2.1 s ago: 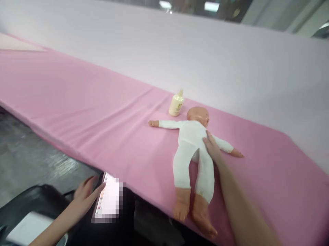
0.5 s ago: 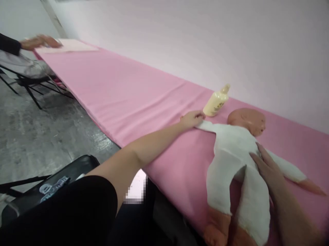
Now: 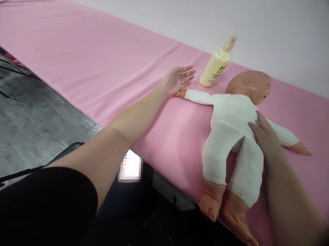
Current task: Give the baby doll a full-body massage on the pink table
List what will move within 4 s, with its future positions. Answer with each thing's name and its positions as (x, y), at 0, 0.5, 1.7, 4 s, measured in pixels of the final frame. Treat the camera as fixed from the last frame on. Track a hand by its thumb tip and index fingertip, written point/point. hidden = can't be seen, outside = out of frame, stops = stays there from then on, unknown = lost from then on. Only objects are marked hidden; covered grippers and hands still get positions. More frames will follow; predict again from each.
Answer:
right hand: (248, 120)/(257, 110) (145, 201)/(135, 193) (137, 181)/(133, 169) unknown

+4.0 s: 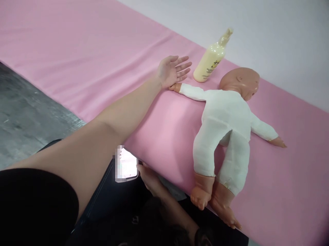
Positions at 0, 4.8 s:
left hand: (175, 54)/(187, 54) (177, 5)/outside

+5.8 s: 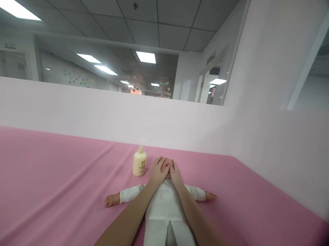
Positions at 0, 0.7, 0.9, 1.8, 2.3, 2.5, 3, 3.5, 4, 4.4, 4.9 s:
left hand: (166, 166)/(166, 158) (163, 166)/(161, 157) (161, 165)/(161, 157) (160, 165)/(162, 159) (159, 163)/(158, 157) (158, 164)/(162, 158) (159, 163)/(158, 156) (158, 163)/(156, 156) (159, 163)/(158, 156) (160, 164)/(163, 159) (159, 163)/(157, 156)
right hand: (170, 159)/(170, 156) (166, 166)/(171, 161) (166, 166)/(166, 159) (165, 167)/(167, 158) (165, 167)/(163, 160) (164, 167)/(164, 158) (165, 166)/(169, 159) (164, 166)/(170, 160) (165, 166)/(169, 159) (165, 167)/(163, 159) (165, 166)/(170, 159)

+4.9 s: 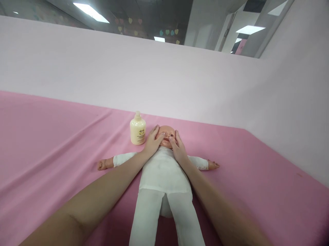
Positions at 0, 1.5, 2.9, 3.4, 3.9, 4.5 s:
left hand: (163, 132)/(160, 124) (162, 133)/(165, 125) (161, 134)/(167, 134) (160, 133)/(164, 125) (161, 131)/(160, 124) (164, 134)/(166, 132)
right hand: (170, 135)/(176, 129) (170, 136)/(173, 127) (170, 137)/(167, 130) unknown

